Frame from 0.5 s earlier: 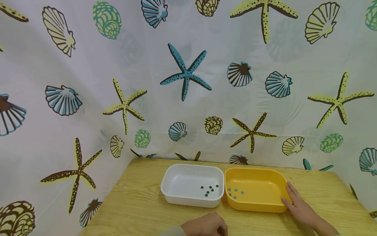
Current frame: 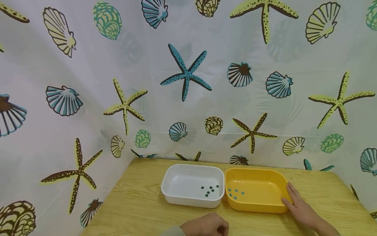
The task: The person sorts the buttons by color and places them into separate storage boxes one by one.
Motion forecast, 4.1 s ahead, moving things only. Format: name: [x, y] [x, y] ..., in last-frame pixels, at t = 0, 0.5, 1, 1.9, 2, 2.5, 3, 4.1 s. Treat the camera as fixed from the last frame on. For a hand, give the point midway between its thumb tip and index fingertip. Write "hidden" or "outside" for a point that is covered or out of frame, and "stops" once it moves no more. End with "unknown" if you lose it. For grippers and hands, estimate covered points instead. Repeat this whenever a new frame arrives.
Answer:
small blue button: hidden [232, 224] [238, 206] [238, 182] [237, 181] [235, 178] [234, 176] [233, 174]
left hand: [212, 225] [220, 213] [224, 197] [225, 176] [224, 175] [222, 172] [221, 170] [220, 169]

